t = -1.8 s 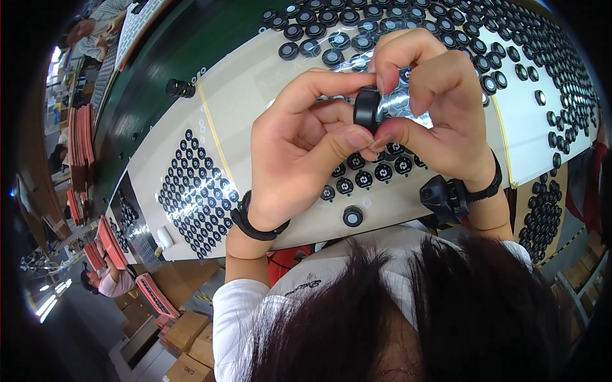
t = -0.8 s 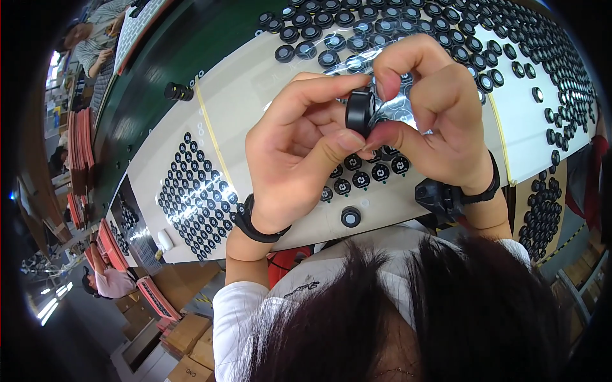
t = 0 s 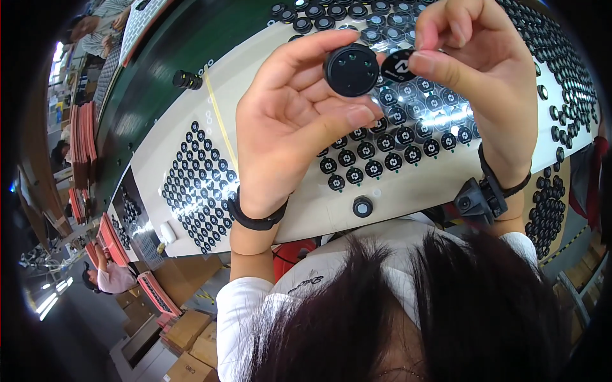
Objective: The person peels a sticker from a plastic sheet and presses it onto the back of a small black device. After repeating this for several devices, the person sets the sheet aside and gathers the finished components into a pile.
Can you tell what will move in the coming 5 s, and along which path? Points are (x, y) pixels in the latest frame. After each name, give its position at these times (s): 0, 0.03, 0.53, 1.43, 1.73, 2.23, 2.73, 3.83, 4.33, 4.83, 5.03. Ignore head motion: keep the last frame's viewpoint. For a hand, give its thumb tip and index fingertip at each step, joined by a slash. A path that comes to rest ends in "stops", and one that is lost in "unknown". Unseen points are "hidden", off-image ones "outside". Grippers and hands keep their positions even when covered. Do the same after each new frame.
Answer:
small round black device: (351, 70) (350, 74) (323, 102) (304, 107) (298, 106) (295, 99) (284, 102) (293, 107) (306, 105) (323, 109) (319, 114)
round black logo sticker: (400, 66) (398, 66) (355, 62) (308, 110) (301, 109) (290, 107) (288, 103) hidden (308, 107) (326, 110) (323, 115)
left hand: (359, 94)/(344, 31) (360, 99)/(341, 31) (336, 136)/(305, 62) (316, 131)/(286, 75) (312, 129)/(281, 73) (302, 124)/(276, 72) (299, 122)/(270, 72) (278, 116)/(279, 80) (292, 109)/(299, 62) (319, 136)/(307, 82) (327, 145)/(305, 77)
right hand: (410, 59)/(462, 35) (403, 58)/(458, 33) (358, 49)/(419, 5) (303, 87)/(336, 32) (300, 84)/(332, 35) (299, 84)/(346, 49) (291, 100)/(322, 60) (302, 109)/(273, 72) (317, 95)/(299, 76) (337, 75)/(301, 76) (334, 78)/(299, 83)

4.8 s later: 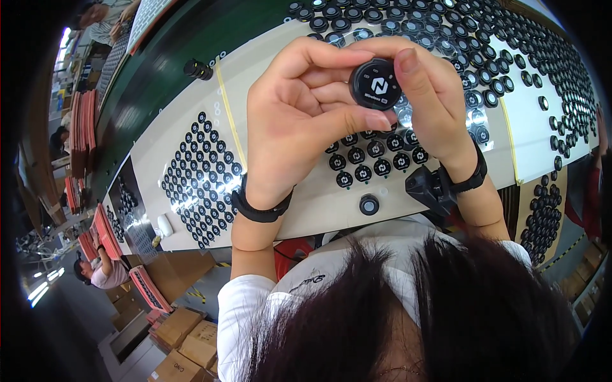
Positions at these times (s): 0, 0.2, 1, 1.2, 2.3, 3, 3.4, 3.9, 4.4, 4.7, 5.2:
small round black device: (376, 84) (373, 87) (344, 58) (326, 48) hidden (324, 64) (324, 55) (224, 108) (211, 58) (209, 49) (209, 49)
round black logo sticker: (379, 85) (377, 88) (346, 60) (327, 48) hidden (324, 64) (328, 59) (256, 114) hidden hidden hidden
round black logo sticker: hidden hidden hidden hidden hidden (410, 71) (423, 69) (409, 75) (396, 82) (393, 82) (382, 93)
clear plastic sticker sheet: (387, 137) (387, 137) (387, 137) (387, 108) (377, 100) (384, 112) (383, 108) (391, 126) (364, 117) (368, 113) (362, 123)
left hand: (368, 109)/(363, 59) (377, 116)/(363, 54) (356, 81)/(346, 37) (341, 62)/(332, 33) unknown
right hand: (397, 54)/(357, 53) (395, 56)/(355, 59) (405, 46)/(396, 30) (387, 74)/(377, 64) (395, 81)/(388, 66) (395, 87)/(399, 74) (430, 65)/(428, 51) (406, 65)/(400, 57) (403, 72)/(399, 65) (400, 74)/(398, 68) (389, 86)/(388, 79)

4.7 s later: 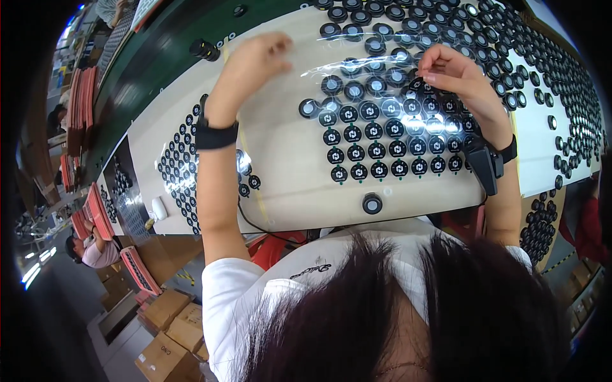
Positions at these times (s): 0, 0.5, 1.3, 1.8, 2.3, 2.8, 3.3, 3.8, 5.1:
small round black device: (309, 108) (308, 112) (330, 134) (339, 131) (337, 125) (351, 133) (352, 131) (355, 110) (357, 113)
round black logo sticker: (419, 85) (406, 94) (364, 199) (354, 172) (347, 152) (358, 163) (358, 149) (359, 121) (359, 117)
clear plastic sticker sheet: (390, 115) (383, 123) (401, 221) stops
left hand: (282, 65)/(286, 44) (307, 133)/(301, 104) (346, 188)/(323, 135) (350, 180)/(330, 134) (354, 173)/(335, 122) (363, 182)/(352, 118) (363, 180)/(353, 106) (364, 138)/(369, 80) (355, 127)/(359, 75)
right hand: (428, 78)/(425, 71) (415, 89)/(413, 81) (394, 196)/(413, 113) (369, 152)/(379, 87) (360, 149)/(386, 78) (396, 160)/(362, 106) (389, 143)/(356, 133) (383, 118)/(362, 97) (377, 121)/(364, 88)

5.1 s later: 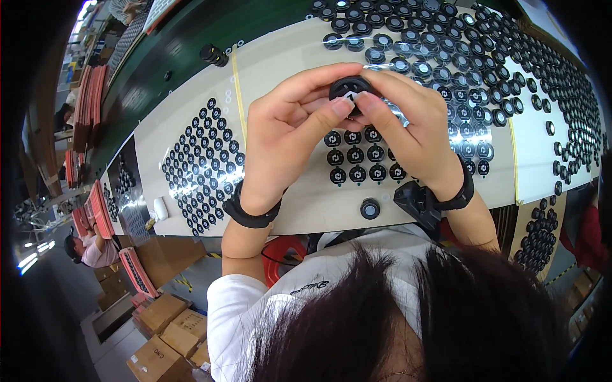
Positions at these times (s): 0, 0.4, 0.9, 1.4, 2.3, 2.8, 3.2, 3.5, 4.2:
small round black device: (350, 95) (359, 88) (378, 101) (400, 118) (363, 47) (298, 20) (252, 10) stops
small round black device: (333, 41) (333, 41) (333, 41) (333, 41) (333, 41) (333, 41) (333, 41) (355, 20) (417, 70)
round black logo sticker: (351, 97) (358, 91) (367, 96) (382, 115) hidden hidden hidden hidden hidden
round black logo sticker: hidden hidden hidden (437, 95) (462, 87) (465, 84) (459, 79) (461, 81) (437, 88)
clear plastic sticker sheet: (379, 138) (379, 138) (379, 138) (421, 121) (429, 113) (430, 104) (415, 98) (417, 100) (423, 110)
left hand: (347, 105)/(351, 62) (356, 110)/(359, 59) (363, 107)/(371, 72) (392, 122)/(393, 101) (362, 56)/(363, 45) (294, 8)/outside (315, 38)/(314, 33) (342, 36)/(346, 23) (359, 87)/(364, 57)
right hand: (366, 101)/(356, 74) (377, 87)/(360, 67) (442, 98)/(434, 84) (441, 101)/(434, 81) (453, 95)/(454, 86) (456, 93)/(451, 85) (449, 84)/(446, 81) (451, 85)/(448, 82) (451, 83)/(446, 54)

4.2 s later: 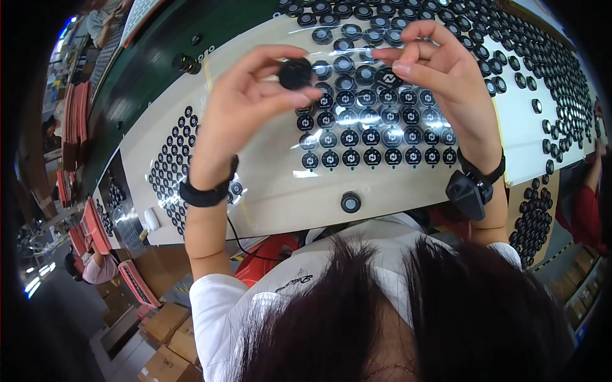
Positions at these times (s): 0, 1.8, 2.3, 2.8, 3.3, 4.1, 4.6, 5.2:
small round black device: (295, 74) (349, 105) (345, 103) (341, 102) (363, 113) (349, 106) (369, 122) (384, 145)
round black logo sticker: (388, 77) (349, 123) (345, 115) (344, 113) (368, 126) (351, 116) (374, 133) (391, 155)
left hand: (301, 89)/(305, 57) (352, 141)/(338, 87) (349, 139)/(334, 89) (350, 133)/(332, 84) (376, 153)/(373, 86) (336, 99)/(358, 85) (347, 97)/(382, 99) (378, 79)/(409, 146)
right hand: (403, 70)/(396, 39) (385, 135)/(410, 76) (352, 97)/(379, 58) (351, 103)/(386, 58) (382, 132)/(355, 100) (357, 124)/(350, 104) (385, 157)/(368, 79) (348, 205)/(383, 93)

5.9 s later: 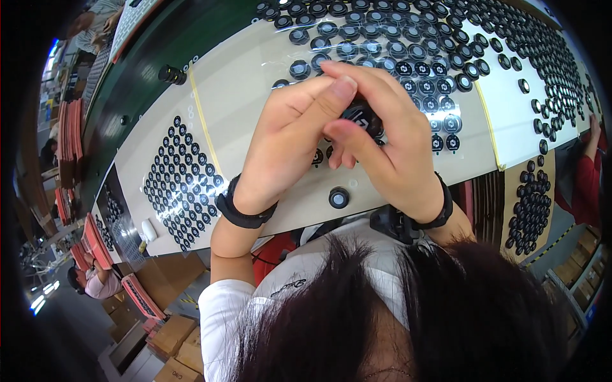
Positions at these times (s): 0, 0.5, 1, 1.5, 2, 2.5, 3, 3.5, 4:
small round black device: (361, 119) (348, 110) (372, 115) (364, 105) (216, 20) (211, 39) stops
round black logo sticker: (361, 123) (347, 113) (372, 117) (363, 107) hidden hidden hidden hidden hidden
round black logo sticker: hidden hidden hidden hidden hidden (413, 64) (410, 62) (403, 57) (429, 42)
clear plastic sticker sheet: (421, 94) (421, 94) (421, 94) (421, 94) (421, 94) (381, 92) (384, 107) (371, 97) (379, 75)
left hand: (335, 78)/(371, 112) (347, 112)/(355, 90) (369, 114)/(374, 93) (362, 103)/(365, 93) (217, 19)/(219, 10) (350, 42)/(353, 25) (381, 84)/(387, 62) (378, 87)/(388, 53) (326, 30)/(341, 5)
right hand: (327, 132)/(336, 69) (349, 116)/(345, 71) (350, 139)/(360, 73) (348, 124)/(349, 73) (396, 73)/(390, 49) (419, 59)/(410, 46) (413, 66)/(408, 42) (409, 62)/(414, 56) (427, 50)/(440, 45)

